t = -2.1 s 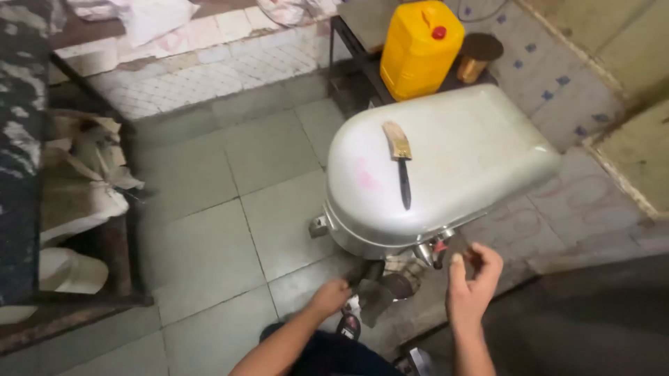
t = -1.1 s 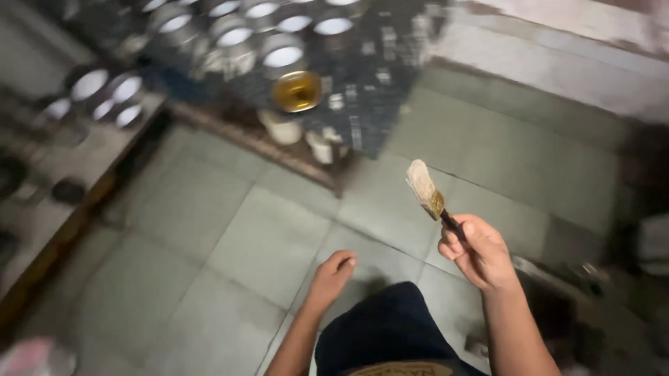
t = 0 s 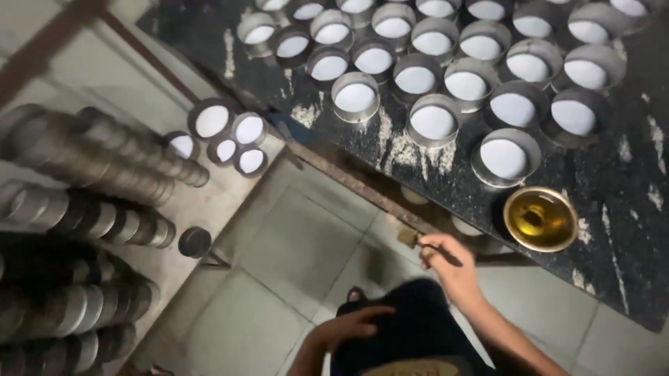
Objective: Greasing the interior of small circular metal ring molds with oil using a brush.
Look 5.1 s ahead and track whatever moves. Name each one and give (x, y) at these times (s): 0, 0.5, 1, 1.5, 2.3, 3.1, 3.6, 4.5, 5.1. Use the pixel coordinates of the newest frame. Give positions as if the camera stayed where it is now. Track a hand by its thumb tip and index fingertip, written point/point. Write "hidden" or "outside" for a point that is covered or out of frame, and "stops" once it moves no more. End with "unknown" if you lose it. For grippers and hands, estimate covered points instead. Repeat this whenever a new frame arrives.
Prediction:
pastry brush with black handle: (414, 239) (406, 208) (422, 194) (421, 182) (443, 206) (449, 224) (513, 238) (522, 226) (521, 219)
light metal ring mold: (434, 120) (434, 120) (434, 120) (434, 120) (434, 120) (434, 120) (443, 107) (405, 119) (436, 101)
left hand: (374, 334)/(392, 311) (330, 184)/(333, 184) (335, 138)/(324, 132) (265, 159)/(268, 154) (389, 103)/(371, 79) (434, 125)/(442, 99) (434, 115)/(443, 91) (393, 111)/(396, 107) (423, 115)/(433, 96)
right hand: (426, 253)/(421, 244) (408, 222)/(407, 213) (420, 203)/(424, 197) (420, 192)/(426, 185) (439, 216)/(447, 212) (442, 231)/(450, 230) (505, 244)/(511, 245) (512, 227)/(520, 229) (508, 222)/(515, 223)

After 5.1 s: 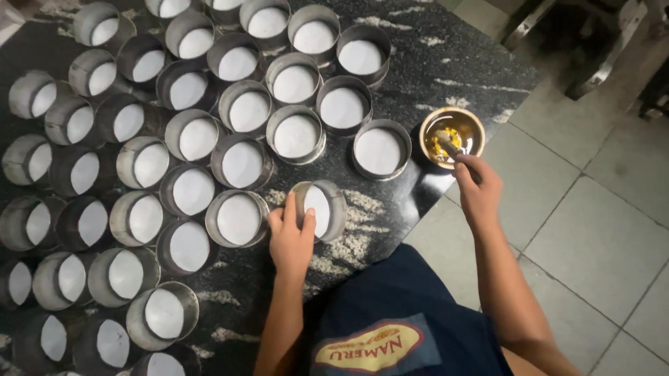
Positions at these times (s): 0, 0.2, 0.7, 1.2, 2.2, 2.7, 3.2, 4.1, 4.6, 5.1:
pastry brush with black handle: (454, 151) (450, 153) (379, 196) (353, 206) (345, 241) (331, 234) (325, 252) (345, 243) (384, 216) (465, 156)
light metal ring mold: (318, 211) (317, 205) (325, 209) (327, 206) (314, 235) (299, 245) (278, 277) outside outside outside
dark metal ring mold: (165, 363) (165, 363) (165, 363) (165, 363) (165, 363) (165, 363) (165, 363) (165, 363) (165, 363) (209, 347)
left hand: (312, 215)/(291, 195) (315, 212)/(293, 191) (330, 204)/(308, 189) (336, 224)/(319, 197) (329, 235)/(310, 213) (320, 239)/(294, 221) (313, 270)/(283, 254) outside outside outside
right hand: (460, 168)/(460, 161) (459, 169)/(460, 161) (402, 202)/(394, 197) (358, 219)/(356, 213) (351, 246)/(351, 245) (339, 244)/(339, 239) (331, 261)/(330, 259) (371, 232)/(364, 235) (411, 213)/(403, 212) (481, 164)/(478, 163)

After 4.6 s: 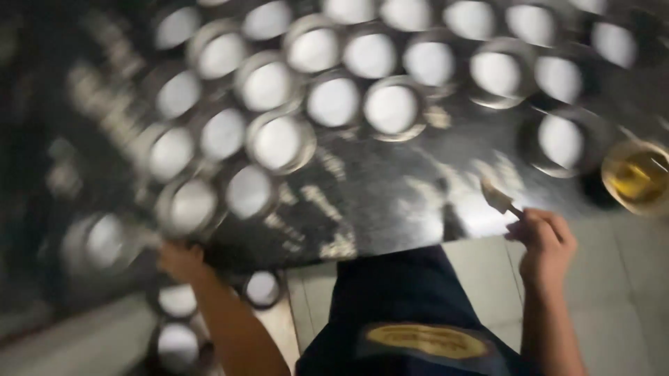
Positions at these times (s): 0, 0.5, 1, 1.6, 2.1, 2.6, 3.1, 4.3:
pastry brush with black handle: (503, 203) (637, 203) (625, 197) (653, 199) (488, 174) (449, 191) (452, 171) (441, 179)
dark metal ring mold: (249, 192) (273, 202) (402, 203) (514, 164) (506, 150) (507, 155) (493, 148) (464, 155)
left hand: (162, 243)/(175, 237) (239, 226)/(242, 234) (336, 203)/(327, 206) (432, 159)/(417, 134) (470, 152)/(464, 123) (452, 171)/(456, 137) (447, 172)/(447, 138) (427, 182)/(421, 145)
right hand: (538, 218)/(526, 212) (651, 224)/(646, 219) (631, 211)/(628, 206) (656, 217)/(654, 211) (516, 185)/(505, 181) (455, 195)/(453, 193) (460, 178)/(463, 179) (446, 187)/(449, 187)

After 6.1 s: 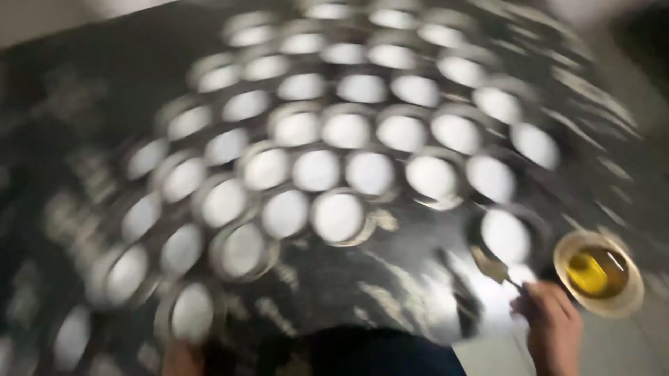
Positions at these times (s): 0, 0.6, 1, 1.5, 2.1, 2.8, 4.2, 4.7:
pastry brush with black handle: (495, 270) (584, 275) (585, 279) (620, 272) (604, 275) (468, 267) (415, 264) (412, 267)
light metal ring mold: hidden (360, 282) (407, 279) (434, 248) (453, 244) (470, 241) (418, 250) (405, 259)
right hand: (535, 286)/(525, 285) (594, 294)/(589, 288) (598, 292)/(592, 286) (631, 296)/(627, 290) (613, 294)/(610, 291) (499, 274)/(488, 274) (417, 276)/(424, 276) (413, 277)/(413, 273)

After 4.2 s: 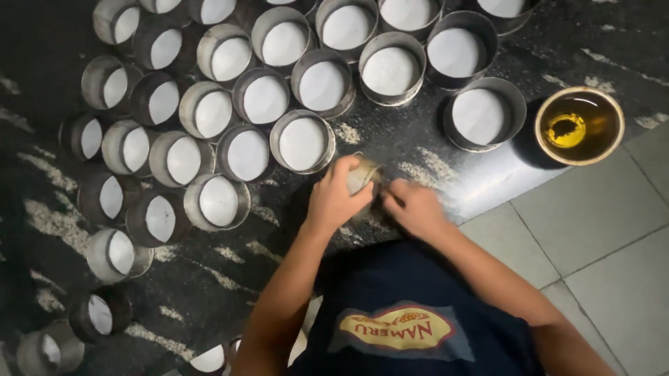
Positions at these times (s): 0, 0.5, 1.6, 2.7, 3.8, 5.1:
pastry brush with black handle: (383, 186) (377, 191) (387, 207) (559, 155) (559, 141) (388, 179)
light metal ring mold: (363, 178) (355, 192) (239, 281) hidden hidden (79, 315)
light metal ring mold: (118, 254) (118, 254) (118, 254) (205, 274) (391, 157) (364, 179)
left hand: (371, 186)/(352, 157) (362, 207)/(335, 181) (213, 314)/(212, 315) (216, 280)/(220, 293) (370, 161)/(356, 136) (374, 180)/(356, 158)
right hand: (386, 197)/(394, 194) (379, 201)/(379, 196) (415, 190)/(409, 195) (570, 173)/(567, 172) (568, 159)/(566, 155) (390, 197)/(391, 190)

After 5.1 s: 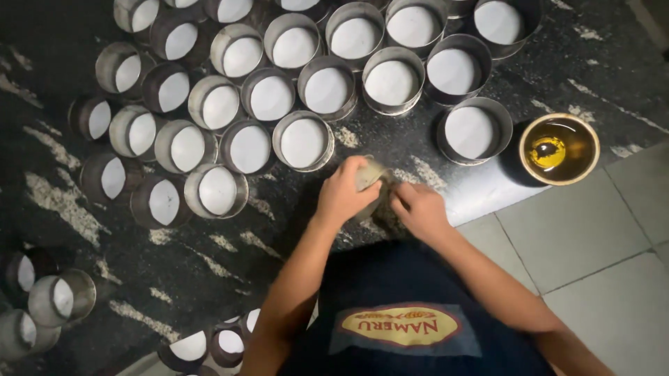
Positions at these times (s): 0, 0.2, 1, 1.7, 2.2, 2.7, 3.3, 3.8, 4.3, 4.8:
pastry brush with black handle: (392, 184) (395, 188) (386, 198) (378, 198) (381, 197) (388, 214) (403, 199) (560, 184) (565, 171) (578, 158)
light metal ring mold: (371, 182) (377, 178) (366, 188) (356, 197) (357, 197) (299, 242) (115, 273) (115, 273) hidden hidden
dark metal ring mold: (161, 201) (161, 201) (161, 201) (161, 201) (161, 201) (161, 201) (161, 201) (172, 251) (199, 225) (357, 188)
left hand: (378, 183)/(362, 160) (381, 183)/(370, 156) (371, 203)/(353, 180) (366, 206)/(346, 181) (363, 215)/(340, 189) (271, 258)/(266, 252) (154, 268)/(165, 263) (204, 241)/(191, 240) (196, 248)/(193, 256) (342, 188)/(326, 188)
right hand: (393, 201)/(394, 195) (394, 203)/(393, 205) (392, 205)/(393, 207) (384, 211)/(384, 211) (383, 213)/(382, 212) (413, 212)/(406, 213) (428, 198)/(423, 198) (575, 205)/(571, 202) (581, 183)/(578, 181) (591, 180)/(589, 175)

